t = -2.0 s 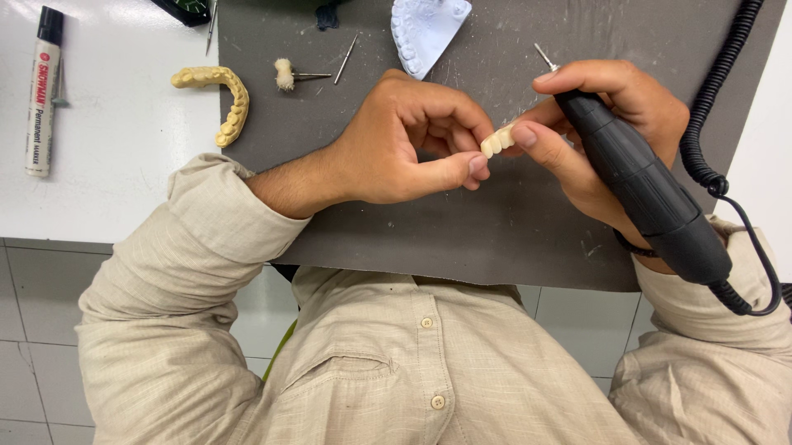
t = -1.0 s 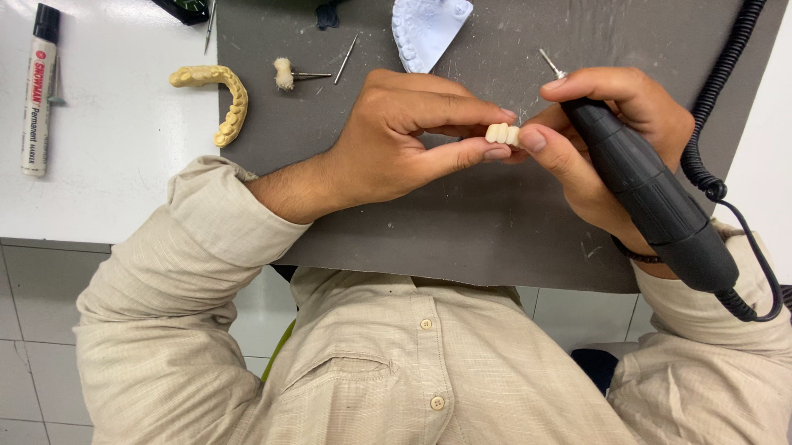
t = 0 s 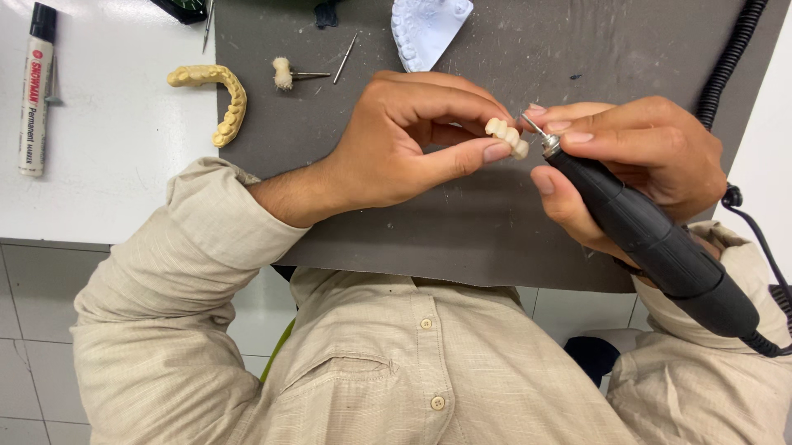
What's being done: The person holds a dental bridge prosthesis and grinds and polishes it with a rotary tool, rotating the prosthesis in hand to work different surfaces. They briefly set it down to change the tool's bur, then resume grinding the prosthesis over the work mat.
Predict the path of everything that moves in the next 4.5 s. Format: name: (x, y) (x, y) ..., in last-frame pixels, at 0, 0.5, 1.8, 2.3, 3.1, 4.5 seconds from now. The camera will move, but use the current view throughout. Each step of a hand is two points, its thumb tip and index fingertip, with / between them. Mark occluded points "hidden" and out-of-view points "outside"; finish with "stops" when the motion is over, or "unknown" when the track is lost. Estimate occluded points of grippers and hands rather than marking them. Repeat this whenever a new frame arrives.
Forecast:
ivory dental bridge: (507, 137) (486, 108) (500, 125) (501, 134) (510, 141) (508, 140)
black rotary handpiece: (650, 240) (657, 219) (655, 203) (675, 179) (687, 203) (676, 220)
left hand: (495, 148)/(506, 125) (494, 126)/(480, 121) (499, 148)/(500, 106) (493, 149)/(499, 115) (498, 158)/(510, 117) (494, 152)/(506, 118)
right hand: (534, 170)/(574, 137) (545, 151)/(580, 118) (552, 161)/(582, 95) (554, 162)/(581, 123) (553, 170)/(576, 142) (543, 177)/(568, 149)

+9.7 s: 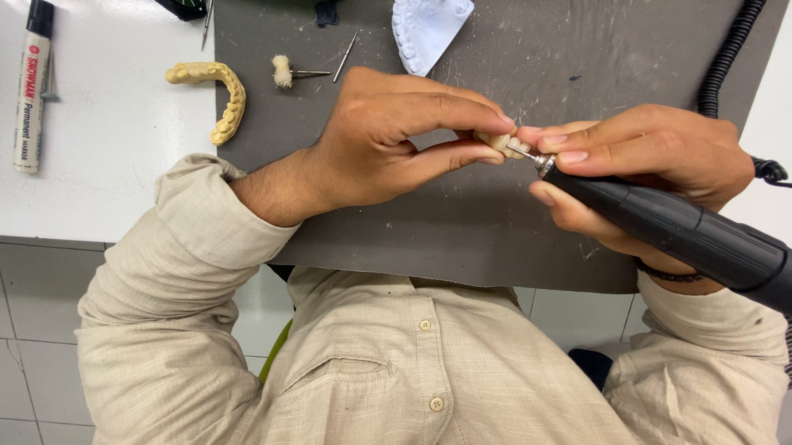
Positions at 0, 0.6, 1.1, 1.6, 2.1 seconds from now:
black rotary handpiece: (668, 227) (662, 226) (663, 229) (656, 241) (663, 234)

